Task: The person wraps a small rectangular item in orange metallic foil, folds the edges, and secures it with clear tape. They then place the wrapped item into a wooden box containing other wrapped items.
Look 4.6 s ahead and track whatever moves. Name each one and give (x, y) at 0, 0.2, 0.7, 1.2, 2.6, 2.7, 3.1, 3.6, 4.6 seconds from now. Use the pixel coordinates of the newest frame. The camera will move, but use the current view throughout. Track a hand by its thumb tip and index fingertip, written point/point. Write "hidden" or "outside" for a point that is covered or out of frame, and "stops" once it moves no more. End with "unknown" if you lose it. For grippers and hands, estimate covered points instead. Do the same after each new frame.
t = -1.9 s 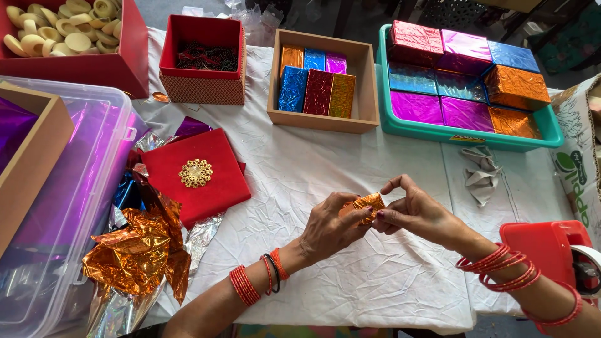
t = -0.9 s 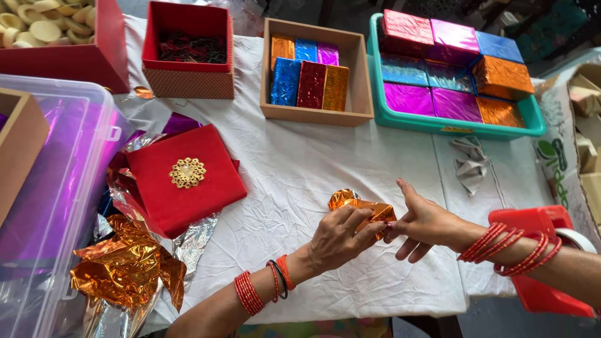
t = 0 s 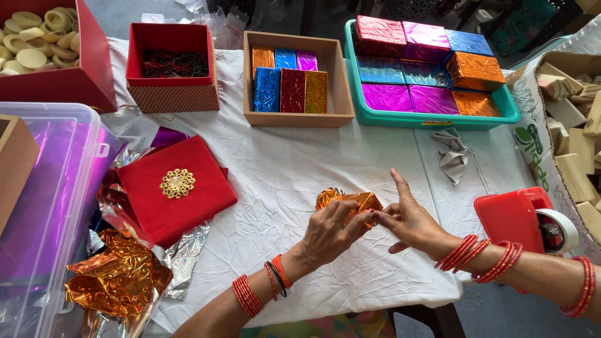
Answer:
small block wrapped in orange foil: (355, 206) (354, 203) (354, 198) (343, 197) (353, 187) (350, 189) (344, 193) stops
left hand: (370, 227)/(373, 210) (366, 222)/(364, 203) (364, 214)/(356, 195) (349, 196)/(337, 177) (357, 211)/(351, 174) (354, 216)/(349, 188) (354, 215)/(346, 187) (346, 214)/(342, 188) (342, 210)/(320, 177)
right hand: (373, 215)/(397, 168) (369, 208)/(389, 171) (369, 198)/(362, 179) (385, 192)/(398, 162) (353, 209)/(352, 172) (358, 215)/(366, 160) (341, 212)/(347, 189) (385, 174)/(379, 169) (340, 211)/(337, 187)

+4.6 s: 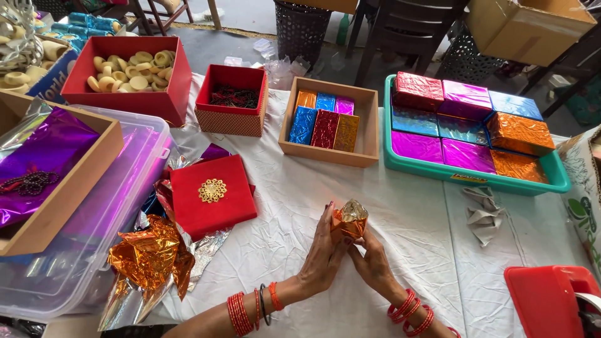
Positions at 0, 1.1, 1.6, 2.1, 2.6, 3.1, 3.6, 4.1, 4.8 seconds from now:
left hand: (345, 241)/(329, 206) (352, 230)/(350, 205) (351, 232)/(348, 204) (354, 232)/(344, 198) (356, 238)/(341, 216) (354, 239)/(345, 220) (354, 238)/(344, 219) (354, 239)/(344, 222) (354, 239)/(351, 222)
right hand: (348, 244)/(348, 220) (386, 222)/(368, 215) (358, 210)/(339, 197) (407, 194)/(408, 182) (365, 245)/(377, 228) (361, 244)/(367, 225) (356, 248)/(357, 226) (356, 246)/(361, 227) (356, 252)/(362, 227)

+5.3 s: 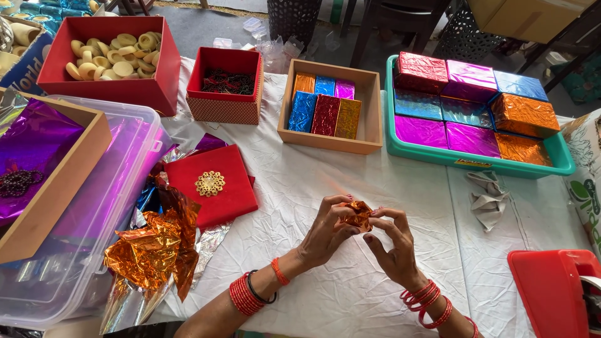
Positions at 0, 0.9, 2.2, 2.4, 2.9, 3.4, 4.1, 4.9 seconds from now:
left hand: (357, 229)/(354, 212) (358, 214)/(357, 209) (358, 212)/(356, 212) (358, 212)/(357, 210) (360, 210)/(359, 208) (358, 212)/(350, 199) (362, 210)/(364, 191) (362, 216)/(365, 202)
right hand: (365, 236)/(368, 219) (371, 220)/(370, 212) (369, 220)/(369, 211) (370, 216)/(373, 205) (371, 213)/(376, 197) (369, 216)/(373, 198) (368, 218)/(362, 193) (369, 222)/(366, 212)

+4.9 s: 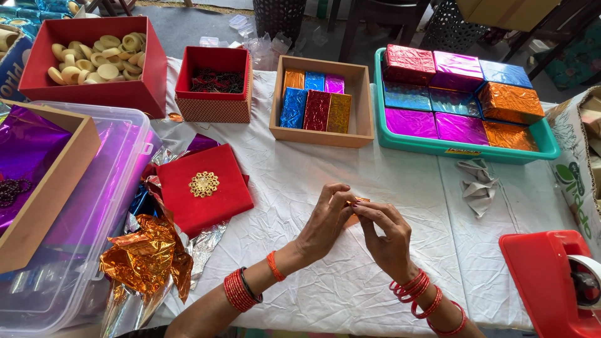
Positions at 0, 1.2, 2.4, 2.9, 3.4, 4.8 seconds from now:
small block wrapped in orange foil: (353, 208) (355, 202) (351, 198) (351, 200) (356, 247) (350, 217)
left hand: (352, 209)/(355, 195) (354, 218)/(356, 205) (351, 207)/(350, 194) (353, 203)/(349, 192) (352, 283)/(362, 287) (351, 217)/(349, 192)
right hand: (359, 214)/(356, 205) (360, 218)/(359, 204) (360, 218)/(350, 208) (374, 221)/(364, 205) (387, 239)/(384, 222) (357, 220)/(357, 193)

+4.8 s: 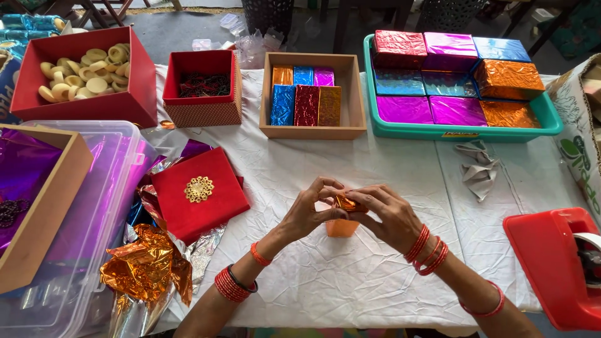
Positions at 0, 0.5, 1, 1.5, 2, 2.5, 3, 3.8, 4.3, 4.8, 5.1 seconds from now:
small block wrapped in orange foil: (344, 213) (348, 213) (345, 208) (340, 203) (342, 204) (336, 203) (340, 202) (341, 203) (338, 206) (334, 197) (333, 191)
left hand: (345, 213)/(342, 189) (344, 209)/(341, 179) (361, 228)/(346, 199) (341, 209)/(334, 180) (340, 208)/(339, 189) (336, 200)/(341, 194) (339, 199)/(343, 193) (335, 206)/(343, 199) (337, 215)/(339, 197) (339, 211)/(332, 179) (332, 194)/(325, 177)
right hand: (351, 216)/(348, 190) (366, 206)/(363, 199) (361, 200)/(361, 199) (352, 213)/(360, 183) (353, 203)/(348, 191) (346, 205)/(342, 193) (348, 206)/(345, 199) (351, 209)/(345, 203) (348, 217)/(342, 212) (342, 211)/(339, 204) (350, 206)/(337, 194)

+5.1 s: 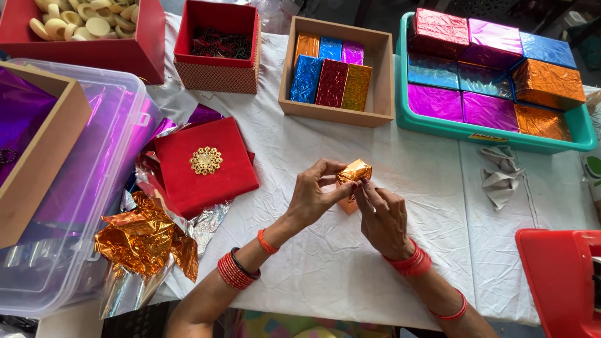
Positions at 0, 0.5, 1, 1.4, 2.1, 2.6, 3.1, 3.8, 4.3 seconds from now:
small block wrapped in orange foil: (352, 181) (347, 200) (350, 245) (361, 253) (372, 217) (389, 194) stops
left hand: (352, 185)/(346, 166) (344, 206)/(348, 178) (335, 282)/(348, 277) (346, 295)/(356, 288) (372, 234)/(374, 203) (387, 208)/(392, 181) (385, 210)/(389, 186) stops
right hand: (367, 198)/(357, 184) (360, 217)/(351, 212) (424, 235)/(418, 240) (408, 271)/(401, 248) (584, 312)/(582, 304) outside outside outside outside

